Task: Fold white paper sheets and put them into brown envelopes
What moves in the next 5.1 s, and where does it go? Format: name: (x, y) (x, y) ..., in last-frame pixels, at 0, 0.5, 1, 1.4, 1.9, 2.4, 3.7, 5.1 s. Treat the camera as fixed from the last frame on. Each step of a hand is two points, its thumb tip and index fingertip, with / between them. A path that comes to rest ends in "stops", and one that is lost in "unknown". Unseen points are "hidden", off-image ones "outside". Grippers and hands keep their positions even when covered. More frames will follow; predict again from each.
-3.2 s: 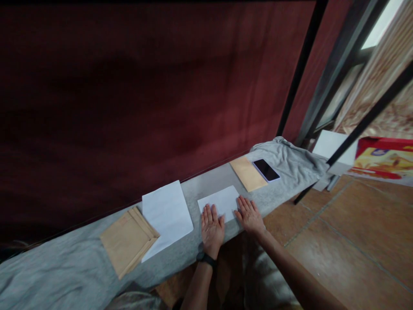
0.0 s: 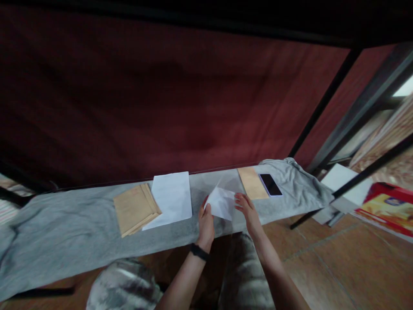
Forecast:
left hand: (210, 207)/(209, 196) (209, 211)/(210, 208) (202, 215)/(198, 203) (203, 218)/(202, 205) (219, 207)/(212, 199) (216, 209)/(211, 199) (215, 206)/(212, 195) (215, 211)/(207, 201)
right hand: (240, 198)/(236, 196) (230, 206)/(228, 205) (237, 206)/(236, 200) (219, 207)/(218, 198) (224, 206)/(224, 196) (221, 203)/(221, 194) (220, 203)/(218, 195) (232, 211)/(234, 200)

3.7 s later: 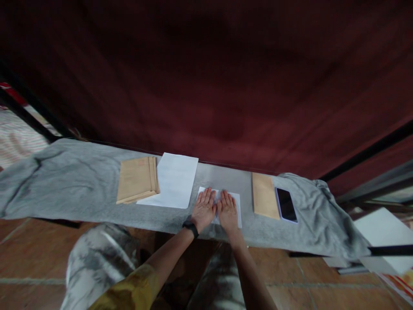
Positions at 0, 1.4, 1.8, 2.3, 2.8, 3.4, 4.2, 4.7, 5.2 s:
left hand: (215, 205)/(215, 192) (213, 211)/(208, 197) (207, 217)/(202, 202) (217, 224)/(217, 209) (213, 227)/(211, 210) (219, 212)/(219, 200) (214, 202)/(211, 189) (216, 211)/(215, 196) (214, 215)/(213, 201)
right hand: (221, 204)/(221, 194) (231, 217)/(238, 206) (234, 222)/(242, 211) (228, 221)/(231, 207) (228, 229)/(234, 215) (225, 213)/(226, 202) (227, 204)/(232, 195) (226, 208)/(231, 197) (221, 214)/(225, 202)

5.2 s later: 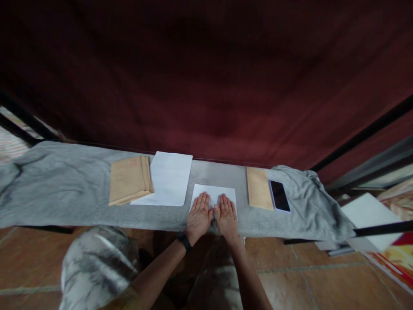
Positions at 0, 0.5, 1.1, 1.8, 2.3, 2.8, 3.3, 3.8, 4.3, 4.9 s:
folded white paper sheet: (214, 201) (214, 201) (214, 201) (214, 201) (214, 201) (213, 201) (214, 201) (215, 202) (214, 202) (222, 199)
left hand: (210, 210)/(209, 196) (212, 212)/(209, 197) (211, 212)/(208, 197) (209, 208)/(207, 194) (212, 201)/(215, 190) (207, 200)/(205, 187) (203, 203)/(200, 190) (206, 216)/(209, 202) (196, 208)/(193, 200) (209, 207)/(206, 199)
right hand: (217, 208)/(220, 197) (228, 212)/(236, 200) (217, 212)/(220, 200) (227, 211)/(232, 201) (215, 199)/(216, 191) (223, 200)/(227, 190) (231, 204)/(237, 195) (212, 214)/(214, 203) (223, 218)/(229, 207) (219, 217)/(220, 201)

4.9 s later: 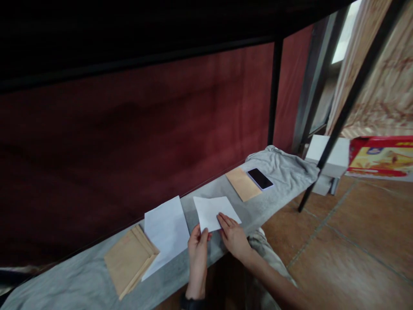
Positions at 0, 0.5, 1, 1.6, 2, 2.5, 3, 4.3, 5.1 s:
folded white paper sheet: (216, 214) (218, 213) (222, 219) (223, 217) stops
left hand: (207, 228)/(204, 223) (214, 233)/(206, 226) unknown
right hand: (223, 230)/(217, 217) (231, 211)/(228, 211) (244, 216)/(245, 205) (221, 223)/(220, 214) (232, 220)/(232, 208) (226, 215)/(226, 205) (221, 209)/(221, 201) (228, 228)/(228, 215) (229, 227)/(228, 216)

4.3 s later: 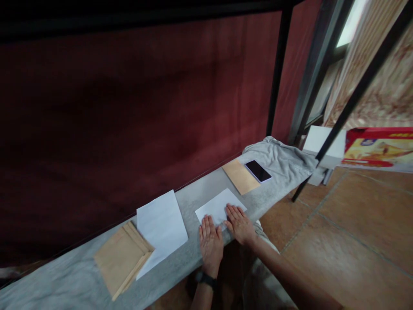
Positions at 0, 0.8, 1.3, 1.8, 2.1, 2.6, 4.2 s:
left hand: (217, 231)/(213, 218) (222, 232)/(218, 217) (221, 234)/(211, 222) (218, 227)/(215, 213) (219, 219)/(218, 206) (210, 217)/(202, 208) (207, 228)/(202, 219)
right hand: (225, 222)/(225, 209) (227, 222)/(225, 210) (234, 222)/(234, 209) (227, 213)/(226, 203) (218, 211)/(215, 204) (222, 203)/(224, 193) unknown

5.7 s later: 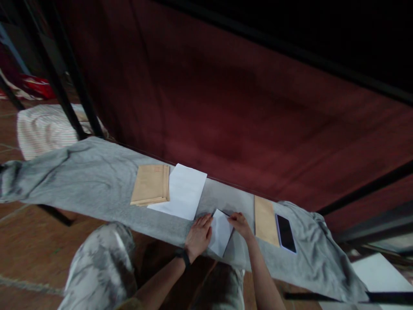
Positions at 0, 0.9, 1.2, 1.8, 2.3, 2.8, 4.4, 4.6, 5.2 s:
folded white paper sheet: (219, 232) (225, 227) (224, 226) (224, 224) (225, 224) (226, 223) (232, 224) (240, 219) (224, 228)
left hand: (209, 229)/(215, 219) (212, 228)/(215, 219) (222, 240)/(224, 227) (218, 231)/(221, 216) (214, 226)/(213, 211) (223, 227)/(227, 215) (220, 220)/(224, 213) (221, 225)/(220, 214) (207, 226)/(213, 209)
right hand: (229, 217)/(230, 221) (235, 235)/(236, 239) (238, 237)/(238, 236) (225, 237)/(230, 225) (234, 241)/(239, 230) (227, 228)/(228, 218) (235, 234)/(232, 226) (243, 230)/(235, 224) (238, 240)/(239, 232)

